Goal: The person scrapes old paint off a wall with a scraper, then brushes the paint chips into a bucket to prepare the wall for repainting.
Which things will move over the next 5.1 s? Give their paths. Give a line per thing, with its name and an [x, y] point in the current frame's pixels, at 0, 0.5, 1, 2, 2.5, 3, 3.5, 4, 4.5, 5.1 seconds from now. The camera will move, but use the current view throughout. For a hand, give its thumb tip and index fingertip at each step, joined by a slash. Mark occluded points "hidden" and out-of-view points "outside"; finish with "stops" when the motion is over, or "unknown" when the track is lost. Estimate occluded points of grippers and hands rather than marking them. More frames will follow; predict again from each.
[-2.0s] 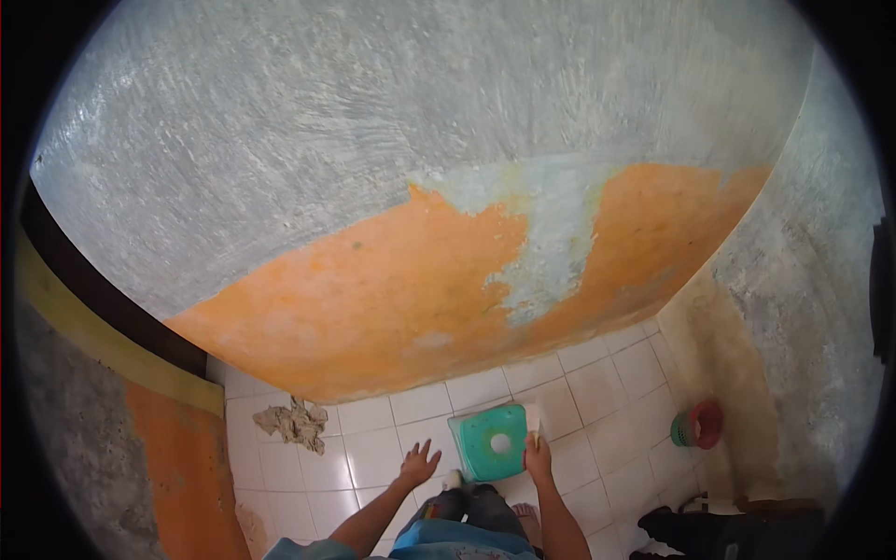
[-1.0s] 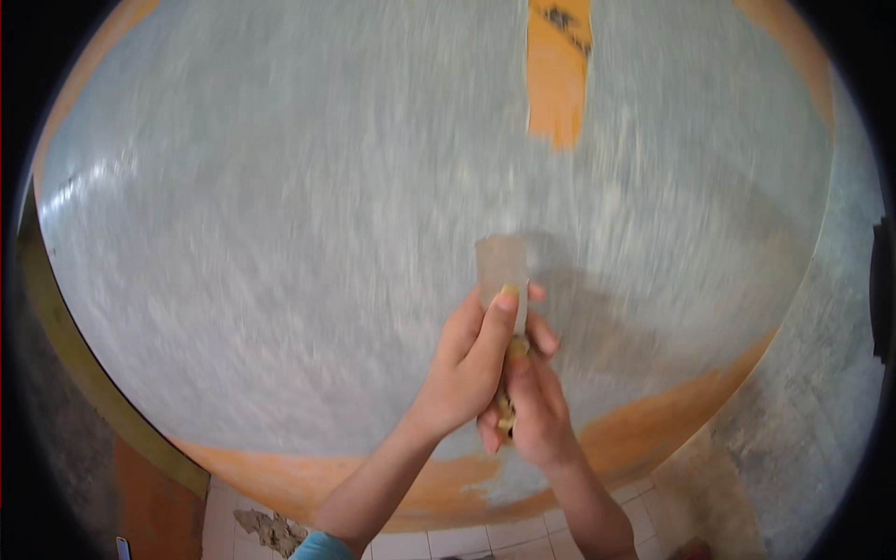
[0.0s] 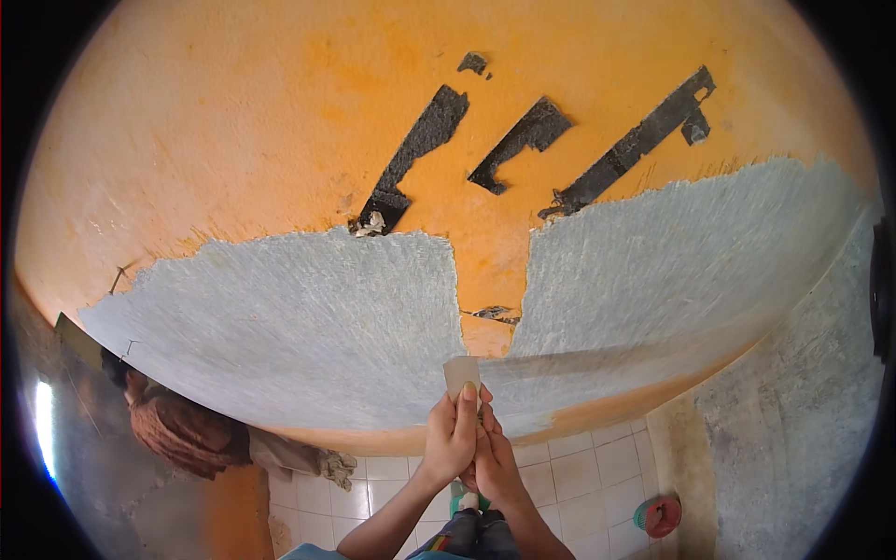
metal scraper with yellowish handle: [469, 403] [470, 402] [469, 396] [464, 401] [469, 389] [465, 385] [465, 386] [465, 386] [461, 385] [458, 374]
left hand: [468, 387]/[487, 399] [469, 387]/[488, 399] [468, 374]/[488, 393] [472, 369]/[487, 392] [475, 362]/[491, 388] [474, 357]/[489, 387] [470, 350]/[488, 382] [471, 348]/[491, 379] [469, 344]/[491, 373] [470, 332]/[490, 371]
right hand: [477, 426]/[472, 397] [480, 426]/[472, 397] [475, 423]/[462, 440] [474, 424]/[463, 440] [477, 421]/[463, 438] [477, 415]/[457, 435] [475, 413]/[460, 432] [478, 417]/[462, 435] [474, 416]/[461, 432] [474, 411]/[458, 428]

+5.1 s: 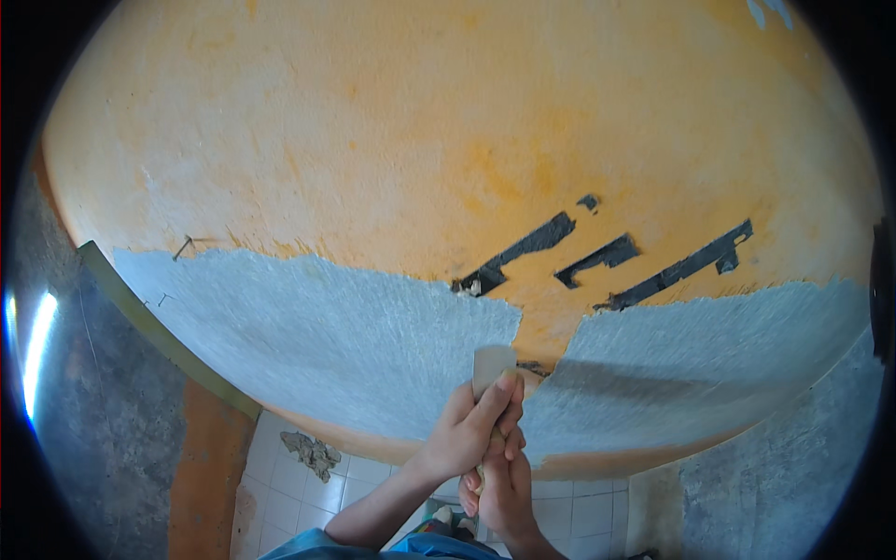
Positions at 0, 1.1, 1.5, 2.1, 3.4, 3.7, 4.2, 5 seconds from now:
metal scraper with yellowish handle: [489, 407] [495, 407] [498, 397] [500, 399] [479, 437] stops
left hand: [508, 376]/[516, 410] [517, 363]/[528, 392] [522, 350]/[534, 383] [525, 347]/[536, 378] [495, 415]/[501, 435] stops
right hand: [494, 440]/[475, 451] [500, 435]/[479, 444] [504, 430]/[489, 431] [502, 434]/[492, 432] [485, 457]/[464, 465] [483, 459]/[466, 468] [487, 460]/[472, 469] [487, 459]/[472, 456]

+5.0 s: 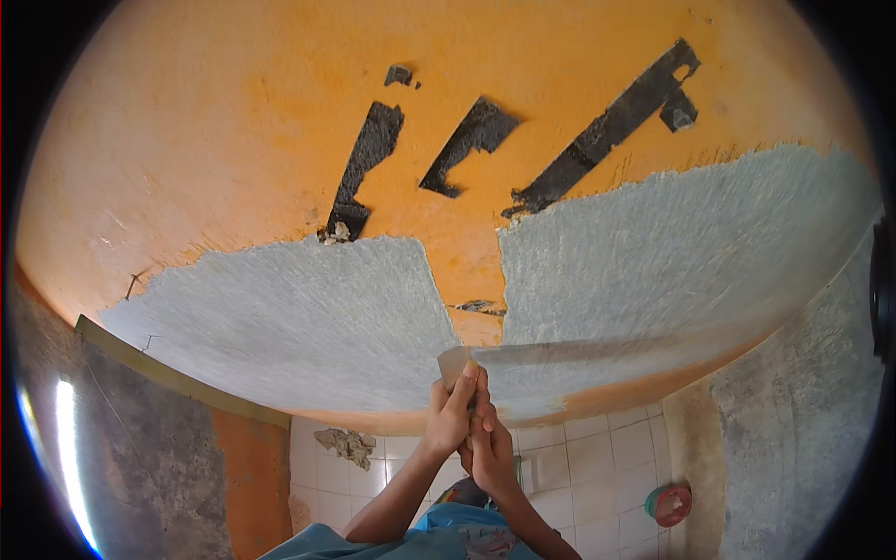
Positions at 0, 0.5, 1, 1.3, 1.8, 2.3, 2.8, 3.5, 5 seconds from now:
metal scraper with yellowish handle: [466, 396] [466, 396] [464, 396] [464, 395] [466, 399] [464, 397] [461, 390] [456, 380] [456, 377]
left hand: [469, 370]/[483, 392] [470, 369]/[482, 390] [468, 368]/[482, 390] [468, 365]/[482, 388] [468, 366]/[482, 387] [467, 358]/[483, 381] [464, 358]/[481, 379] [461, 345]/[480, 370] [456, 329]/[473, 365]
right hand: [479, 419]/[464, 417] [478, 418]/[466, 418] [474, 419]/[465, 418] [475, 419]/[465, 419] [478, 417]/[467, 421] [480, 414]/[465, 420] [474, 419]/[464, 419] [472, 412]/[458, 412] [475, 409]/[455, 400]

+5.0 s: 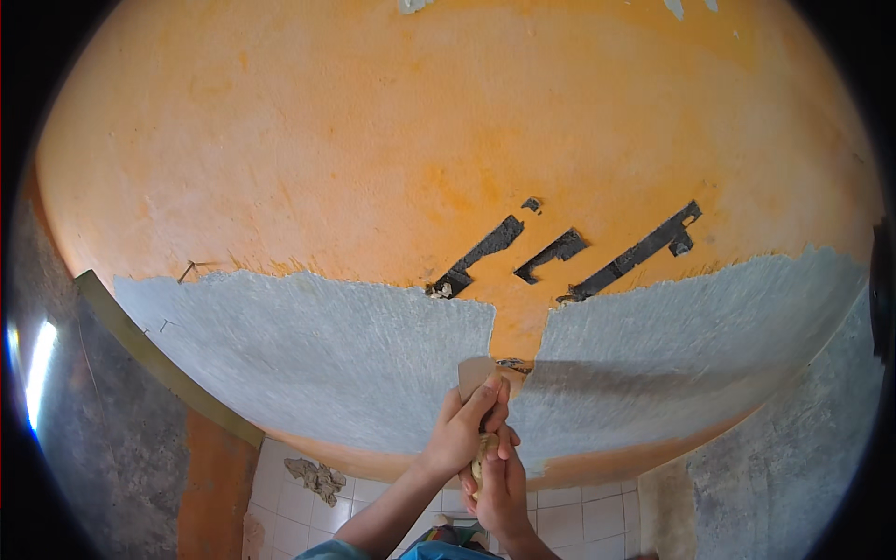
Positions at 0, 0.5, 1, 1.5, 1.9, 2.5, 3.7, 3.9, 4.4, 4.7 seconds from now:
metal scraper with yellowish handle: [482, 417] [480, 410] [481, 410] [481, 400] [486, 397] [476, 435] [473, 441] [472, 435] stops
left hand: [490, 378]/[498, 408] [491, 372]/[500, 401] [492, 362]/[505, 387] [493, 349]/[505, 379] [502, 340]/[514, 373] [485, 399]/[493, 422] [488, 410]/[489, 434] [482, 407]/[485, 430] stops
right hand: [494, 445]/[474, 438] [493, 442]/[472, 436] [496, 438]/[473, 433] [498, 429]/[475, 424] [507, 431]/[482, 419] [479, 464]/[466, 466] [473, 472]/[463, 476] [473, 471]/[464, 474] [476, 471]/[466, 479] [475, 467]/[464, 471]

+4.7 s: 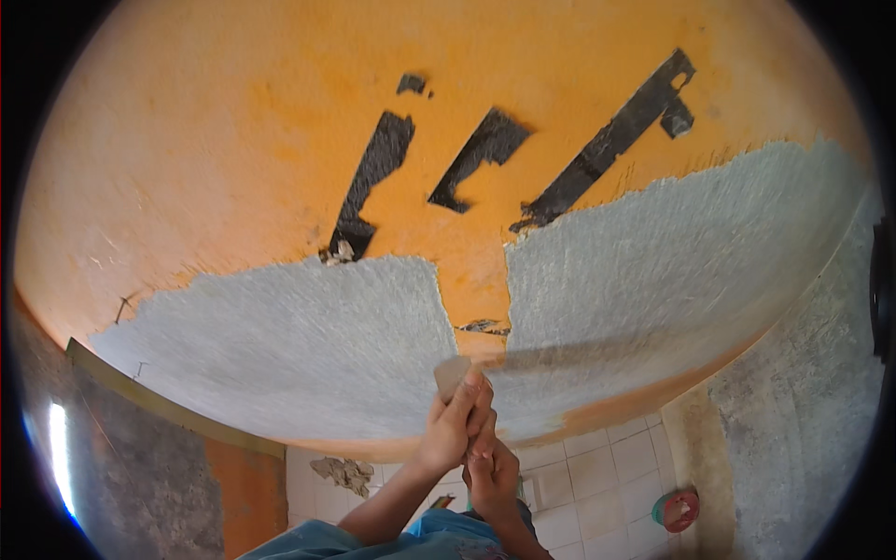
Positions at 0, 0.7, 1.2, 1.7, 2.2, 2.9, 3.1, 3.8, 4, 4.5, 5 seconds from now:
left hand: [469, 375]/[478, 405] [468, 374]/[478, 402] [471, 372]/[480, 407] [473, 370]/[478, 404] [468, 369]/[475, 406] [469, 360]/[474, 394] [467, 355]/[473, 391] [463, 350]/[468, 397] [461, 347]/[468, 396] [465, 345]/[477, 388] [451, 367]/[478, 391]
right hand: [477, 449]/[467, 455] [475, 452]/[461, 451] [476, 449]/[459, 452] [478, 449]/[462, 452] [475, 448]/[460, 453] [475, 446]/[460, 451] [474, 447]/[458, 444] [477, 447]/[458, 443] [476, 446]/[455, 443] [474, 448]/[453, 438] [462, 448]/[490, 404]

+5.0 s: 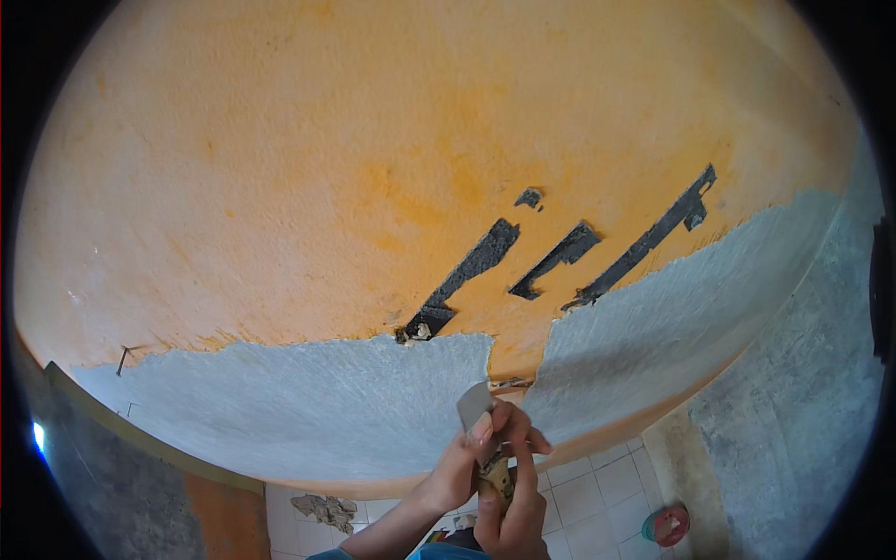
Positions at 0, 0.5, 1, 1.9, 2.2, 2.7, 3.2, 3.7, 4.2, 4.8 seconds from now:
left hand: [487, 420]/[506, 438] [446, 416]/[497, 436] [452, 412]/[500, 435] [448, 404]/[499, 431] [451, 405]/[499, 433] [456, 400]/[503, 431] [451, 394]/[500, 427] [451, 391]/[501, 425] [452, 388]/[503, 422] [448, 377]/[502, 416]
right hand: [490, 488]/[510, 446] [482, 502]/[484, 456] [479, 493]/[492, 443] [484, 498]/[486, 449] [484, 498]/[488, 451] [485, 498]/[486, 450] [487, 495]/[489, 446] [488, 495]/[491, 443] stops

